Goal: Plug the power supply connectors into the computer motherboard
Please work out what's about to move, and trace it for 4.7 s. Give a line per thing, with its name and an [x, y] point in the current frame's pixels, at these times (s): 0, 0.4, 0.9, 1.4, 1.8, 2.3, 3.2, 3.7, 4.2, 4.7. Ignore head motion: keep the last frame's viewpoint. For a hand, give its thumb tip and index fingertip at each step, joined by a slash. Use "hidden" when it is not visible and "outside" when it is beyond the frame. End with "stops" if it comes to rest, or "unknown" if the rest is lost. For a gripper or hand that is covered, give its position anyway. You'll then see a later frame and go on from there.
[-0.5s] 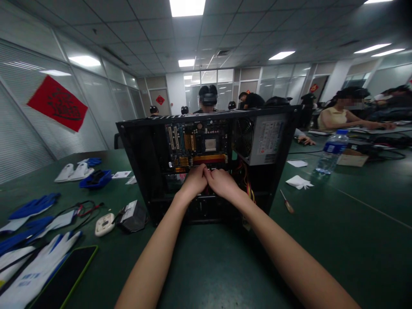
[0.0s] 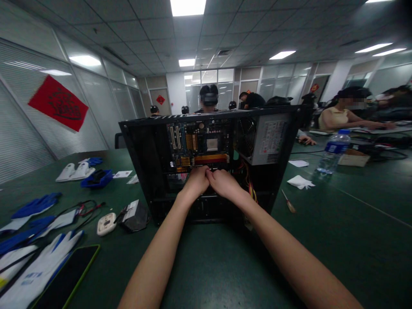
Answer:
black 24-pin power connector with multicolored wires: [208, 171] [208, 170] [209, 173] [212, 177] [215, 176] [216, 171] [202, 191] [203, 191] [216, 161] [225, 148]
left hand: [206, 174]/[212, 176] [207, 176]/[212, 177] [206, 181]/[211, 184] [208, 182]/[210, 185] [213, 176]/[212, 184] [228, 191]/[224, 184] [207, 203]/[207, 203] [208, 210]/[206, 209] [219, 194]/[216, 180] [222, 171]/[218, 173]
right hand: [207, 171]/[210, 180] [207, 170]/[211, 179] [208, 173]/[211, 181] [211, 180]/[219, 183] [216, 173]/[219, 178] [220, 146]/[218, 163] [202, 206]/[208, 199] [221, 204]/[226, 207] [220, 175]/[229, 190] [230, 153]/[240, 174]

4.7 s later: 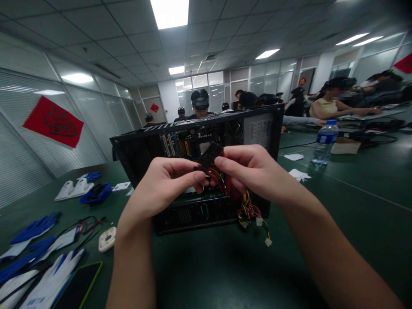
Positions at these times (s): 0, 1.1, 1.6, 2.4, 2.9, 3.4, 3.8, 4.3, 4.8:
black 24-pin power connector with multicolored wires: [210, 155] [225, 138] [225, 136] [225, 135] [219, 141] [221, 140] [208, 158] [206, 176] [208, 178]
left hand: [209, 177]/[208, 179] [222, 156]/[220, 154] [218, 150]/[219, 152] [217, 151]/[221, 179] [223, 164]/[224, 165] [222, 164]/[222, 179] [207, 167]/[209, 178] [206, 182]/[206, 189] [206, 181]/[204, 187]
right hand: [212, 160]/[226, 178] [229, 146]/[233, 164] [228, 142]/[233, 162] [226, 142]/[236, 164] [219, 148]/[223, 166] [221, 147]/[237, 166] [210, 160]/[211, 167] [206, 176]/[212, 183] [209, 177]/[213, 184]

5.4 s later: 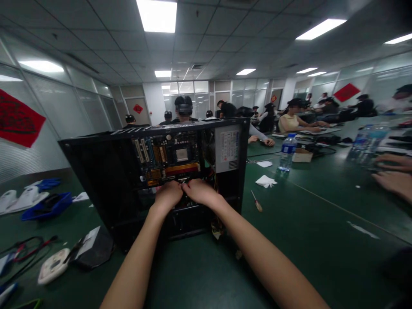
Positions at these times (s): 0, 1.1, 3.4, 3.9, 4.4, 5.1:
right hand: [183, 184]/[188, 191] [183, 184]/[182, 189] [183, 181]/[181, 184] [186, 180]/[187, 190] [193, 186]/[193, 188] [191, 189]/[192, 191]

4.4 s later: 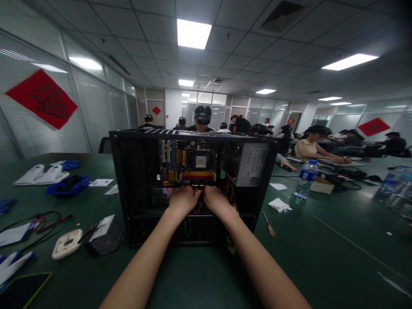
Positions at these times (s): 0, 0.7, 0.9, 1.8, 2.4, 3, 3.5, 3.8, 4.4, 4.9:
black 24-pin power connector with multicolored wires: [199, 190] [197, 190] [197, 190] [196, 193] [184, 181] [187, 178] [203, 155] [204, 157] [210, 158] [214, 160]
left hand: [199, 191]/[191, 196] [201, 193]/[190, 197] [200, 192]/[191, 198] [202, 194]/[191, 199] [187, 176]/[177, 192] [187, 167]/[182, 182] [203, 169]/[195, 187] [201, 168]/[198, 176] [207, 168]/[205, 172] [209, 166]/[208, 160]
right hand: [207, 193]/[205, 195] [205, 196]/[204, 198] [204, 197]/[202, 199] [206, 213]/[209, 210] [198, 172]/[192, 181] [183, 193]/[193, 205] [207, 170]/[209, 189] [213, 164]/[205, 184] [211, 164]/[207, 184] [217, 158]/[209, 173]

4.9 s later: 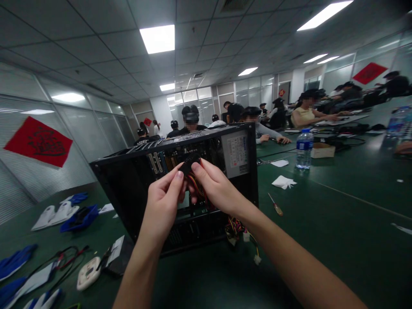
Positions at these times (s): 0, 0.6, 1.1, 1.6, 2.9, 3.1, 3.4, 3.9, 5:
black 24-pin power connector with multicolored wires: [190, 165] [190, 165] [192, 163] [194, 162] [196, 189] stops
left hand: [185, 173]/[189, 164] [184, 176]/[192, 169] [186, 176]/[190, 195] [190, 174]/[192, 200] [196, 195]/[196, 204] [196, 196]/[195, 204] [196, 193]/[196, 200] stops
right hand: [189, 164]/[189, 178] [191, 166]/[187, 180] [192, 167]/[190, 180] [188, 171]/[192, 177] [198, 183]/[206, 191] [199, 184]/[207, 194] [199, 183]/[206, 194] [198, 183]/[206, 193] [199, 187]/[200, 193]

